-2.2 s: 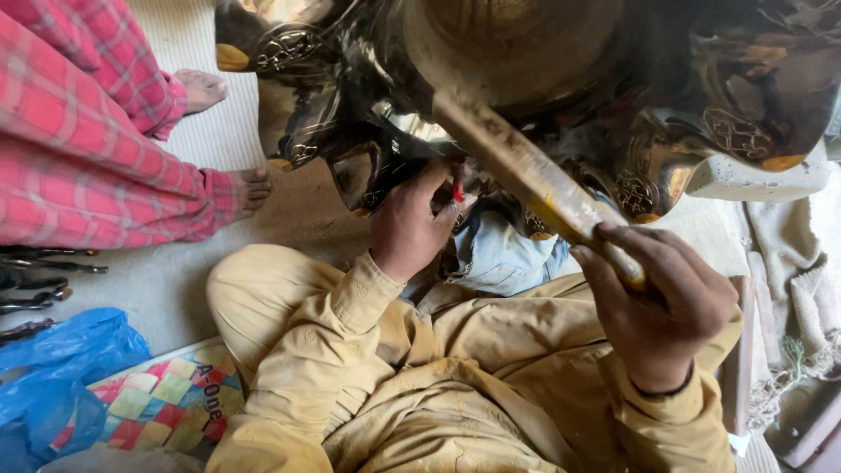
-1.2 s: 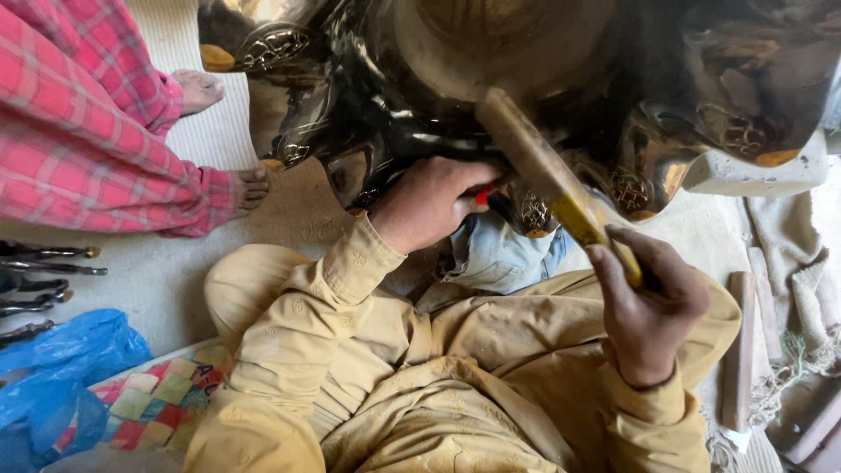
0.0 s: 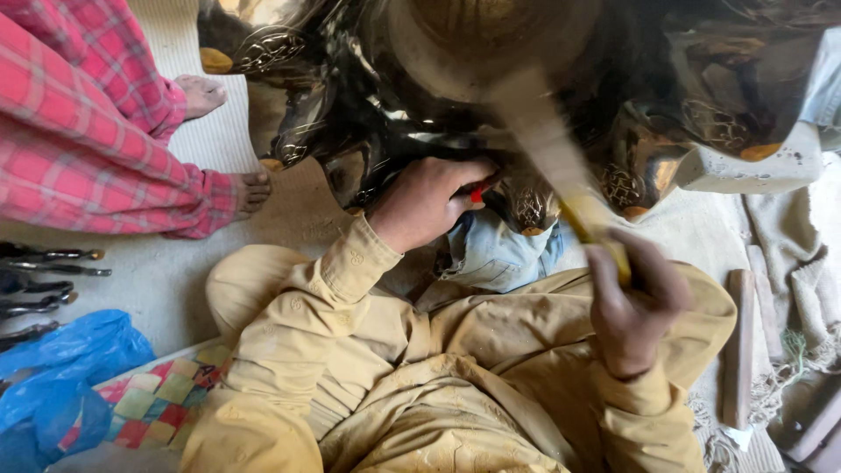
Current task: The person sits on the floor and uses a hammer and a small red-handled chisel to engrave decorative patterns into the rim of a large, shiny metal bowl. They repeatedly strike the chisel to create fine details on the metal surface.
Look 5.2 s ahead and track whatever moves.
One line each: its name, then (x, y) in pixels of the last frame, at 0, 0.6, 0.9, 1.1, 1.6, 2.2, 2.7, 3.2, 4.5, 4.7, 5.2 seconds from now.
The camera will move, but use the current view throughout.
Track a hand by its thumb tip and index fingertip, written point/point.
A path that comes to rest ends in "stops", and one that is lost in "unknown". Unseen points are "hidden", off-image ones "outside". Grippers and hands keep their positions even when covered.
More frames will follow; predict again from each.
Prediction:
wooden hammer stick with yellow handle: (568, 181) (556, 193) (523, 234) (517, 242) (531, 226) (561, 204) (605, 180) (576, 192) (462, 294) stops
small red-handled chisel: (480, 192) (465, 197) (448, 207) (451, 208) (459, 210) (474, 198) (494, 200) (489, 204) (55, 29) (136, 50) (180, 104)
large shiny metal bowl with fluted rim: (510, 81) (510, 81) (510, 81) (510, 81) (510, 81) (510, 81) (510, 81) (510, 81) (498, 44) (508, 37) (501, 12)
left hand: (482, 202)/(493, 177) (472, 200)/(475, 176) (459, 206)/(448, 195) (456, 210)/(447, 190) (469, 210)/(460, 197) (473, 204)/(483, 177) (496, 208)/(508, 183) (490, 208)/(503, 192) (116, 45)/(160, 51) (166, 47)/(199, 45) (210, 116)/(222, 98)
right hand: (602, 242)/(619, 233) (595, 261)/(620, 247) (572, 294)/(601, 275) (561, 305)/(589, 283) (579, 287)/(612, 275) (595, 273)/(622, 258) (618, 256)/(640, 247) (615, 255)/(636, 245) (644, 160)/(648, 159) (608, 172)/(601, 174) (663, 117)/(694, 100)

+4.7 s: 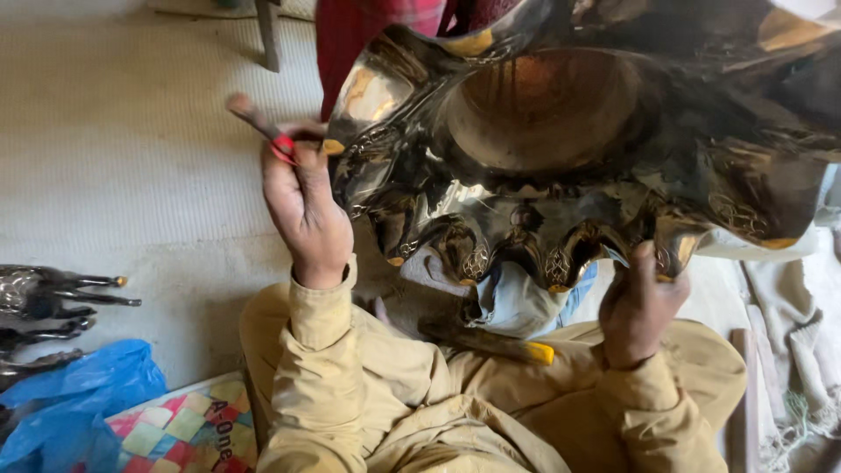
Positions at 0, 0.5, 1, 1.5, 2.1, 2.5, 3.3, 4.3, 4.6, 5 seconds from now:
wooden hammer stick with yellow handle: (489, 342) (489, 342) (489, 342) (489, 342) (489, 342) (496, 352) (589, 188) (599, 201) (590, 227) (585, 231)
small red-handled chisel: (276, 141) (279, 172) (339, 223) (344, 222) (360, 252) (453, 314) (526, 217) (521, 226) (518, 230) (520, 236)
large shiny metal bowl with fluted rim: (562, 131) (560, 113) (565, 127) (585, 142) (591, 152) stops
left hand: (303, 140)/(321, 135) (304, 184)/(311, 167) (351, 222)/(352, 205) (358, 223)/(361, 203) (368, 249)/(373, 234) (453, 301)/(457, 291) (533, 238)/(526, 197) (533, 235)/(527, 210) (532, 237)/(519, 220) (528, 243)/(516, 229)
right hand: (647, 251)/(638, 250) (701, 212)/(729, 203) (737, 211)/(800, 197) (770, 224)/(790, 219) (559, 371)/(558, 359) (506, 372)/(501, 359) (647, 258)/(648, 203) (665, 260)/(640, 213) (665, 254)/(649, 216) (664, 267)/(645, 228)

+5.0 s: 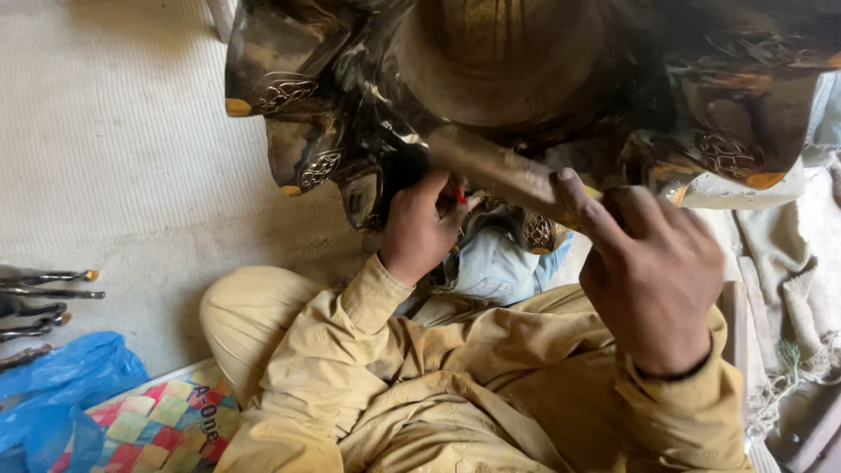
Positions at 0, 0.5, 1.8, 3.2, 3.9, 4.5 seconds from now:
wooden hammer stick with yellow handle: (523, 181) (529, 181) (619, 183) (551, 194) (566, 184) (558, 210)
small red-handled chisel: (461, 194) (470, 205) (458, 185) (485, 204) (471, 217) (453, 206)
left hand: (471, 202)/(456, 187) (478, 209)/(470, 193) (477, 200)/(464, 177) (484, 223)/(502, 181) (472, 223)/(495, 201) (469, 222)/(461, 197)
right hand: (604, 215)/(577, 171) (598, 226)/(583, 179) (572, 251)/(602, 205) (588, 256)/(611, 231) (580, 266)/(608, 241) (581, 284)/(611, 266)

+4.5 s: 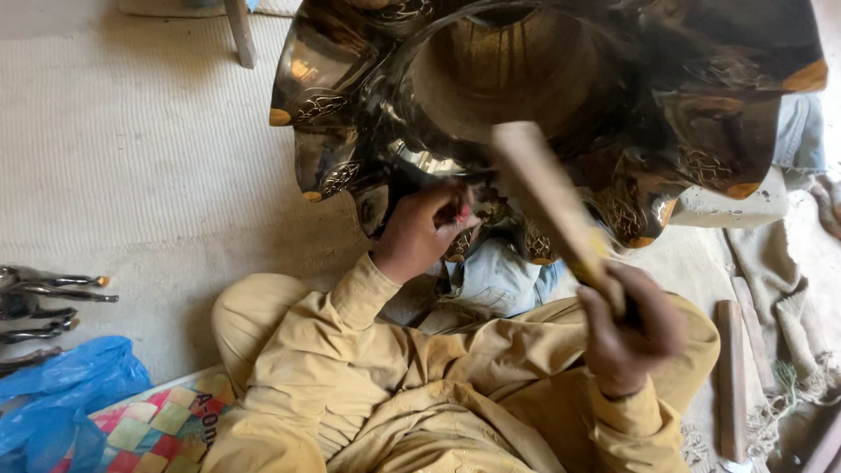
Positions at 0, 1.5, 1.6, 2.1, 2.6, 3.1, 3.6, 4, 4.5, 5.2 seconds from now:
wooden hammer stick with yellow handle: (560, 213) (526, 207) (540, 203) (600, 190) (574, 205) (589, 202) (569, 178) (560, 205) (595, 197) (550, 191)
small red-handled chisel: (464, 210) (464, 206) (467, 203) (497, 208) (507, 214) (486, 197) (474, 197) (483, 206) (483, 197) (463, 205)
left hand: (478, 225)/(471, 202) (480, 213)/(465, 197) (483, 212)/(470, 189) (496, 218)/(506, 186) (503, 226)/(524, 198) (492, 219)/(490, 176) (486, 211)/(475, 185) (489, 213)/(489, 184) (490, 218)/(492, 182) (479, 218)/(467, 187)
right hand: (582, 280)/(609, 263) (568, 250)/(596, 230) (578, 251)/(604, 233) (604, 259)/(628, 247) (607, 259)/(629, 247) (604, 260)/(625, 248) (598, 243)/(625, 226) (598, 251)/(625, 237) (611, 258)/(631, 249) (578, 260)/(602, 246)

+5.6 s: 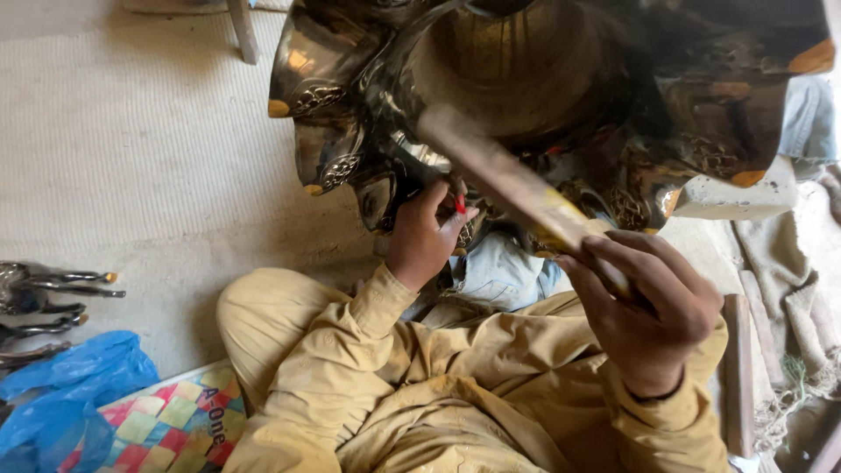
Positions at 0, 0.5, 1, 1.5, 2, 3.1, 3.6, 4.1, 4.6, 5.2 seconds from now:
wooden hammer stick with yellow handle: (526, 197) (576, 193) (583, 207) (575, 205) (570, 171) (531, 174) (504, 183) (526, 216) (530, 216) (504, 232)
small red-handled chisel: (460, 201) (488, 213) (495, 219) (468, 200) (458, 205) (454, 199) (442, 204) (469, 220) (452, 216) (440, 214)
left hand: (475, 212)/(460, 190) (491, 221)/(503, 196) (482, 222)/(513, 206) (477, 215)/(475, 182) (470, 213)/(460, 191) (464, 213)/(452, 183) (461, 212)/(440, 193) (473, 227)/(483, 202) (464, 221)/(462, 200) (456, 222)/(440, 203)
right hand: (559, 254)/(584, 238) (601, 262)/(624, 250) (598, 279)/(615, 275) (596, 272)/(621, 260) (581, 257)/(601, 244) (560, 240)/(584, 228) (544, 250)/(572, 238) (571, 267)/(594, 258) (565, 275)/(588, 267) (552, 279)/(576, 266)

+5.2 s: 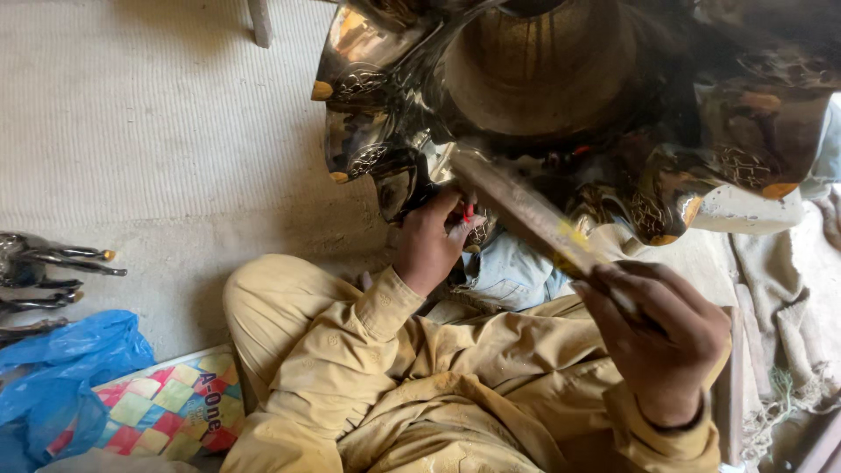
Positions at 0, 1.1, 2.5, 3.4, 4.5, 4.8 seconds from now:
wooden hammer stick with yellow handle: (544, 231) (619, 193) (642, 199) (593, 227) (618, 240) (593, 238)
small red-handled chisel: (469, 210) (515, 183) (518, 195) (531, 211) (524, 210) (524, 223)
left hand: (485, 219)/(469, 199) (520, 200)/(524, 155) (518, 211)/(534, 177) (518, 225)/(554, 201) (517, 225)/(547, 195) (511, 234)/(550, 218)
right hand: (590, 281)/(617, 269) (642, 256)/(662, 233) (634, 269)/(653, 254) (612, 290)/(611, 278) (603, 298)/(604, 283) (597, 300)/(594, 290)

